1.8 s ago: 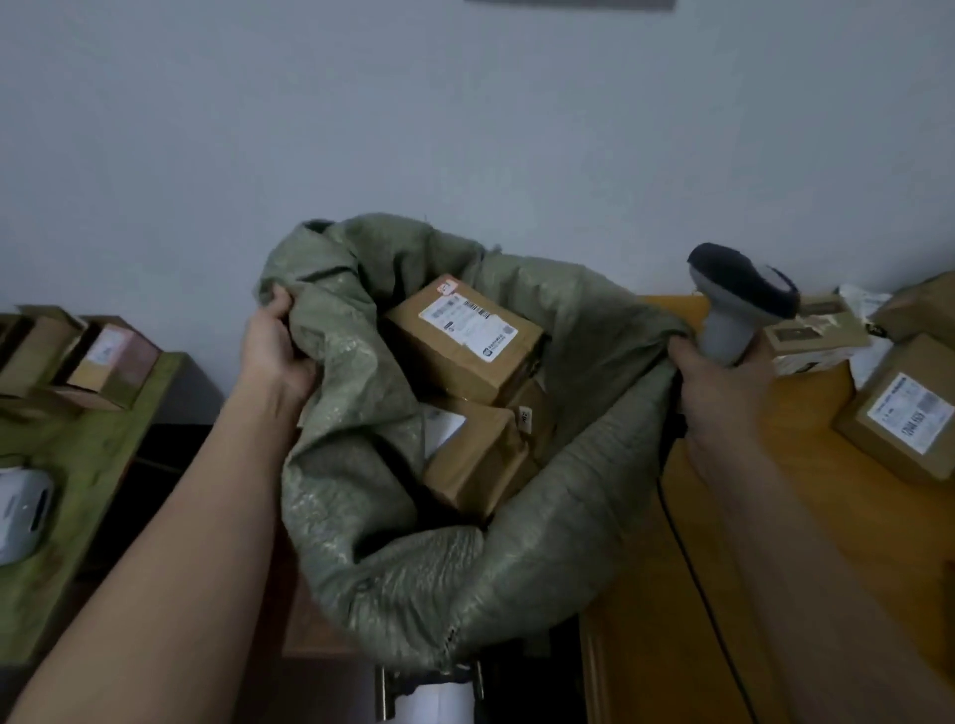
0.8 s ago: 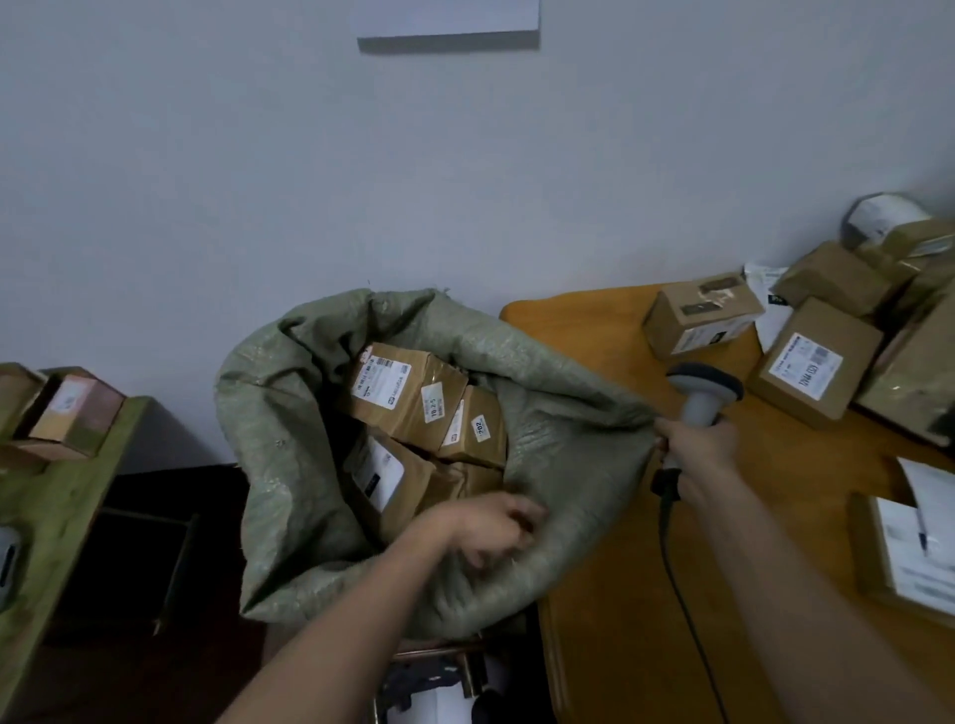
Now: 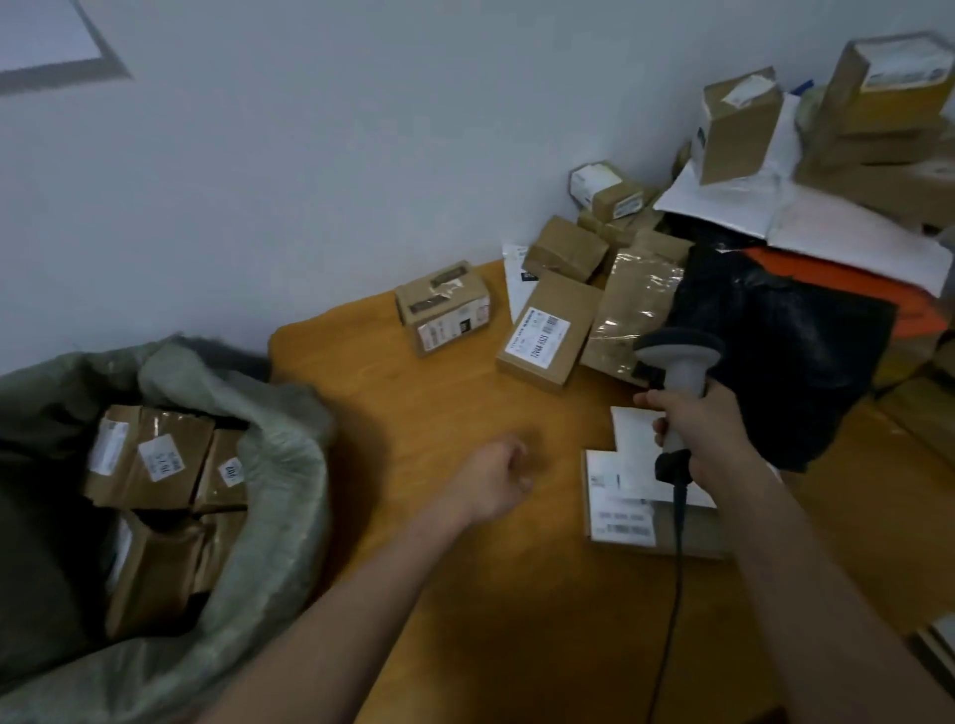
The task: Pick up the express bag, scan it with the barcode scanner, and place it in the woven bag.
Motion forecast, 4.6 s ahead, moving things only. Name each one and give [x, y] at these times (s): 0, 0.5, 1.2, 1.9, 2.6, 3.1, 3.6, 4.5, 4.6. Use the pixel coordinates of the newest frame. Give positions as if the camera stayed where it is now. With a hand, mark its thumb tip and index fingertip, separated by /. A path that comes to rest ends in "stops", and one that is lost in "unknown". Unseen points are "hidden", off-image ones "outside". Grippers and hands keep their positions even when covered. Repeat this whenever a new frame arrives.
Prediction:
gray barcode scanner: [680, 388] [822, 378] [738, 283] [690, 187] [808, 88] [897, 70] [905, 63] [774, 53] [757, 45]
white express bag: [657, 460] [708, 453] [585, 295] [448, 285] [420, 289] [412, 287] [415, 280] [380, 286] [374, 291]
left hand: [527, 479]/[527, 451] [662, 469]/[681, 429] [577, 358]/[580, 325] [465, 345]/[454, 310] [440, 349]/[430, 313] [441, 342]/[422, 310] [448, 337]/[427, 308] [413, 346]/[393, 313] [404, 350]/[385, 319]
right hand: [644, 392]/[659, 378] [786, 388]/[791, 378] [688, 292]/[702, 286] [685, 162]/[644, 207] [814, 45]/[742, 115] [914, 21]/[819, 99] [939, 12]/[839, 92] [803, 5]/[713, 90] [780, 1]/[696, 91]

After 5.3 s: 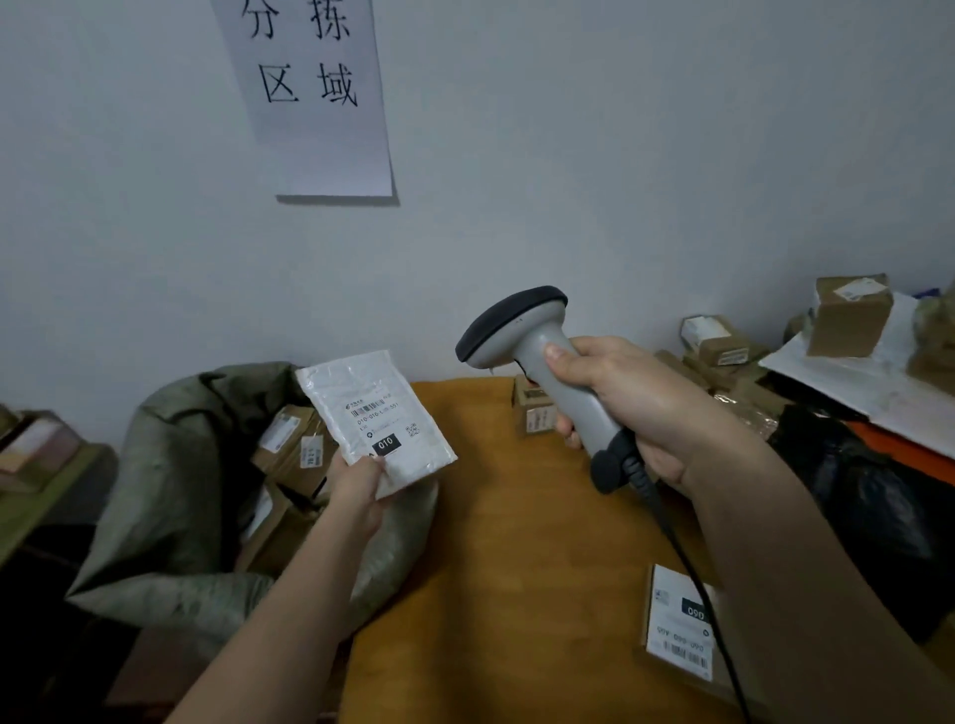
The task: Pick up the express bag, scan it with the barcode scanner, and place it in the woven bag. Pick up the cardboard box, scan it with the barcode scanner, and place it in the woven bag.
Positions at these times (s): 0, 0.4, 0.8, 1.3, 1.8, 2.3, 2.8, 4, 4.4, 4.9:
gray barcode scanner: [543, 358] [538, 410] [697, 403] [845, 451] [812, 457] [784, 462] [722, 515] [691, 565] [735, 492] [816, 411]
white express bag: [375, 421] [312, 461] [311, 479] stops
flat cardboard box with 060 label: [704, 634] [704, 634] [704, 634] [704, 647] [636, 532] [656, 552] [651, 564] [651, 633] [626, 554] [596, 511]
left hand: [383, 465]/[371, 432] [323, 466]/[250, 482] [526, 479]/[509, 435] [681, 677]/[689, 569] [638, 527]/[664, 544] [672, 621]/[619, 523] [602, 615]/[558, 633] [620, 631]/[588, 667] [602, 581]/[566, 581] [591, 539]/[546, 545]
right hand: [535, 342]/[525, 367] [529, 400]/[523, 420] [688, 389]/[676, 407] [842, 442]/[823, 457] [810, 450]/[793, 469] [769, 467]/[762, 471] [713, 529]/[706, 517] [692, 587]/[684, 559] [733, 477]/[721, 484] [828, 394]/[797, 408]

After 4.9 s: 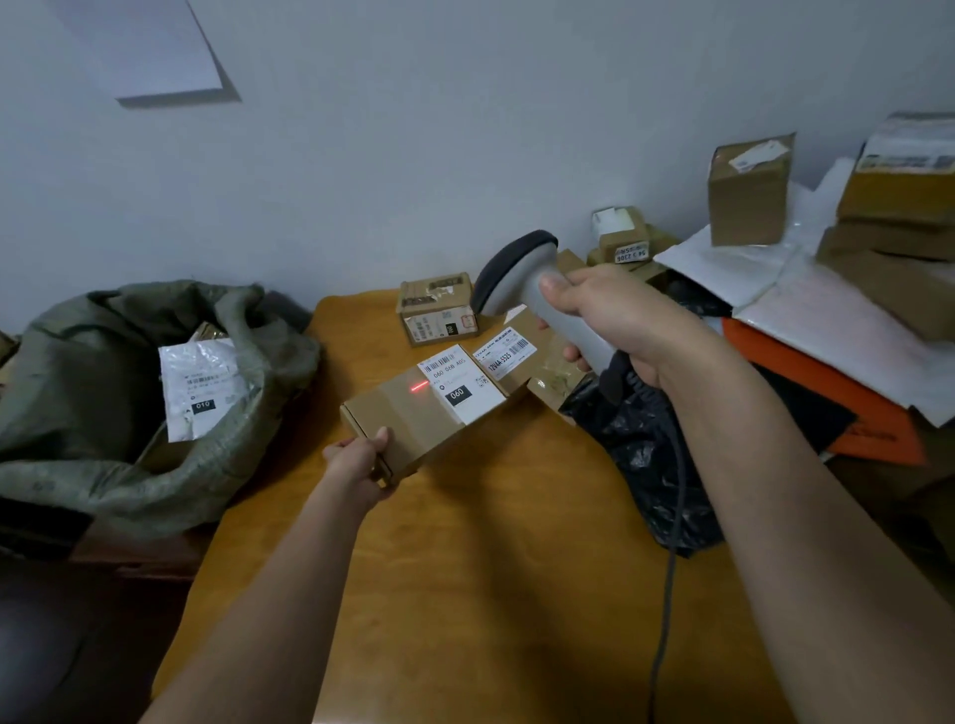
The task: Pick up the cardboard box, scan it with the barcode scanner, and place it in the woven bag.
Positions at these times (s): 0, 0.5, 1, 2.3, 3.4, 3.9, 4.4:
gray barcode scanner: [543, 296] [553, 268] [443, 305] [504, 280] [529, 311] [487, 317] [504, 276]
flat cardboard box with 060 label: [424, 412] [421, 411] [218, 375] stops
flat cardboard box with 12V4A label: [515, 349] [515, 349] [515, 349] [515, 349] [444, 353] [406, 378] [428, 336]
left hand: [391, 436]/[358, 441] [388, 437]/[357, 442] [222, 425]/[199, 450] [405, 370]/[396, 350] [440, 368]/[452, 396] [393, 400]/[393, 413] [414, 391]/[411, 389]
right hand: [539, 273]/[537, 294] [549, 239]/[542, 273] [433, 275]/[435, 309] [498, 258]/[500, 291] [531, 289]/[518, 312] [484, 294]/[481, 317] [507, 249]/[494, 280]

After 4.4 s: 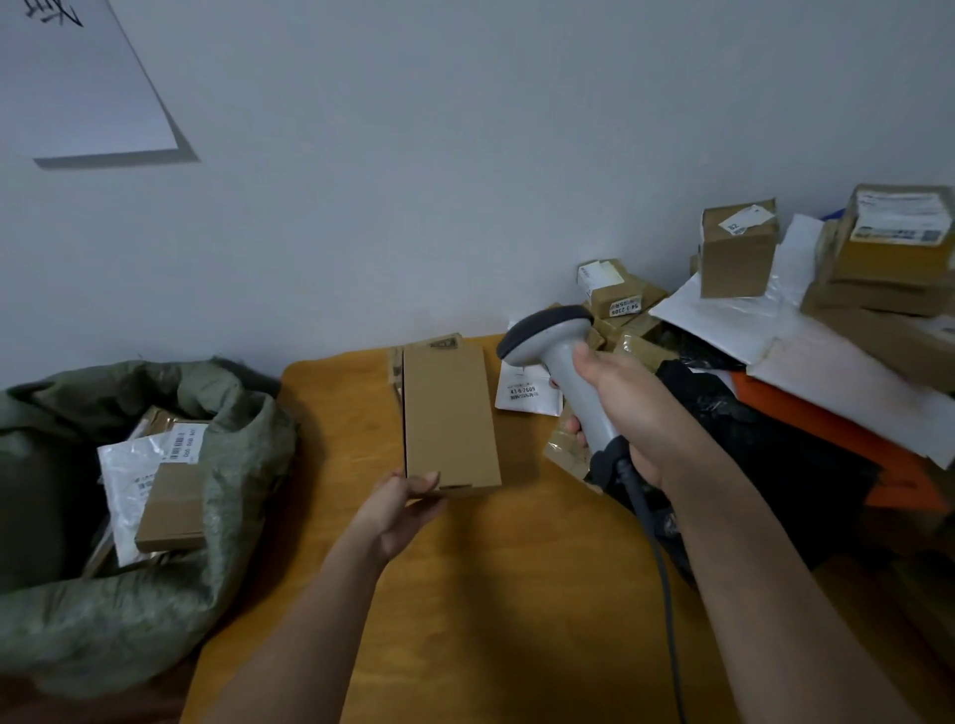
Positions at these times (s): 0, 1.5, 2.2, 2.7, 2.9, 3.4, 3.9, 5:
gray barcode scanner: [566, 370] [632, 391] [562, 328] [550, 312] [492, 337] [261, 405] [258, 405] [538, 346]
flat cardboard box with 12V4A label: [449, 419] [500, 357] [390, 369] [366, 374] [321, 389] [118, 464] [101, 516] [95, 525]
small cardboard box with red-marked label: [406, 363] [406, 363] [406, 363] [406, 363] [406, 363] [406, 363] [406, 363] [441, 373]
left hand: [438, 482]/[426, 475] [484, 394]/[470, 380] [430, 397]/[418, 385] [402, 404]/[390, 398] [319, 397]/[309, 412] [70, 485]/[85, 467] [103, 489]/[117, 495] [424, 403]/[407, 346]
right hand: [572, 343]/[549, 372] [579, 379]/[604, 380] [563, 304]/[537, 336] [553, 288]/[523, 321] [490, 310]/[471, 345] [249, 382]/[252, 419] [244, 386]/[251, 419] [535, 326]/[526, 345]

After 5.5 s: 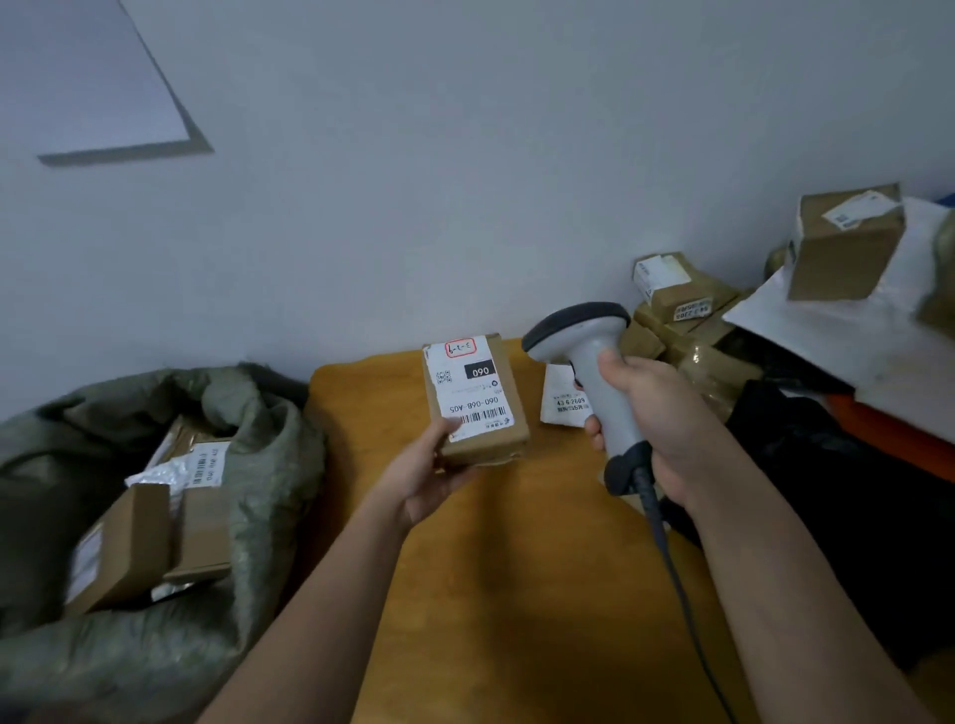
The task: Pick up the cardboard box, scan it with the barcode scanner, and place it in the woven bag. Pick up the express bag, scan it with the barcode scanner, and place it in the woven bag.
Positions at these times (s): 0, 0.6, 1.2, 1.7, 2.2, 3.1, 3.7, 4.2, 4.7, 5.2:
gray barcode scanner: [594, 369] [558, 453] [588, 455] [589, 413] [586, 368] [496, 420] [248, 456] [364, 426] [738, 417] outside
small cardboard box with red-marked label: [475, 399] [455, 520] [479, 432] [460, 404] [400, 406] [287, 431] [143, 425] [205, 437] [189, 441] [189, 441]
tape-wrapped cardboard box with 010 label: [689, 385] [689, 385] [689, 385] [689, 385] [689, 385] [689, 385] [689, 385] [689, 385] [689, 385] [694, 414]
left hand: [462, 425]/[472, 422] [430, 452]/[423, 415] [427, 439]/[416, 427] [457, 472]/[419, 437] [404, 457]/[384, 444] [247, 465]/[242, 478] [137, 444]/[106, 434] [213, 444]/[194, 434] [531, 445]/[515, 399] [714, 432]/[727, 386]
right hand: [593, 346]/[572, 372] [491, 497]/[533, 453] [522, 447]/[541, 455] [582, 378]/[566, 395] [595, 330]/[552, 365] [468, 400]/[459, 432] [215, 454]/[234, 476] [329, 422]/[353, 443] [705, 414]/[699, 429] outside

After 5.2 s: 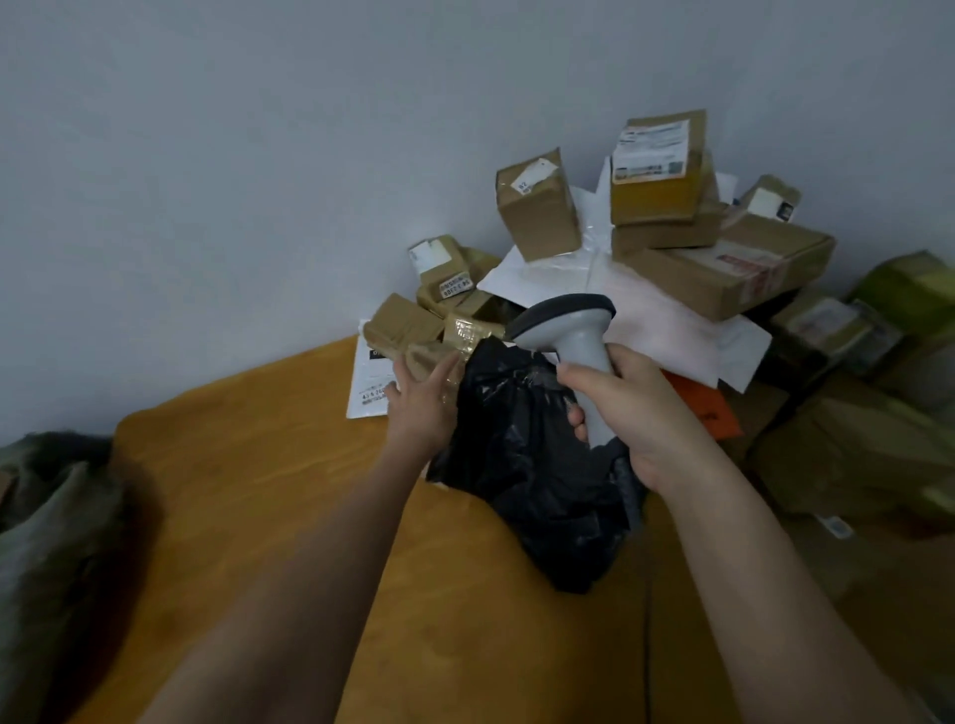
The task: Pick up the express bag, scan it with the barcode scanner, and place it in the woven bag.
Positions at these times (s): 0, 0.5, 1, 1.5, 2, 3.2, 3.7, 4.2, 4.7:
gray barcode scanner: [579, 355] [587, 363] [502, 411] [379, 538] [348, 534] [426, 381] [444, 425] [487, 385] [384, 311]
tape-wrapped cardboard box with 010 label: [436, 381] [438, 483] [424, 579] [311, 581] [306, 570] [292, 450] [295, 467] [346, 405] [285, 398]
left hand: [447, 393]/[454, 350] [468, 440]/[446, 412] [391, 520]/[364, 538] [246, 591]/[223, 568] [308, 645]/[244, 557] [232, 479]/[253, 477] [165, 446]/[232, 443] [257, 467]/[285, 459] [254, 446]/[253, 438]
right hand: [554, 364]/[555, 364] [566, 371]/[564, 368] [480, 420]/[483, 414] [358, 550]/[377, 515] [322, 551]/[346, 512] [374, 408]/[425, 370] [370, 454]/[431, 394] [429, 392]/[480, 365] [368, 289]/[363, 329]

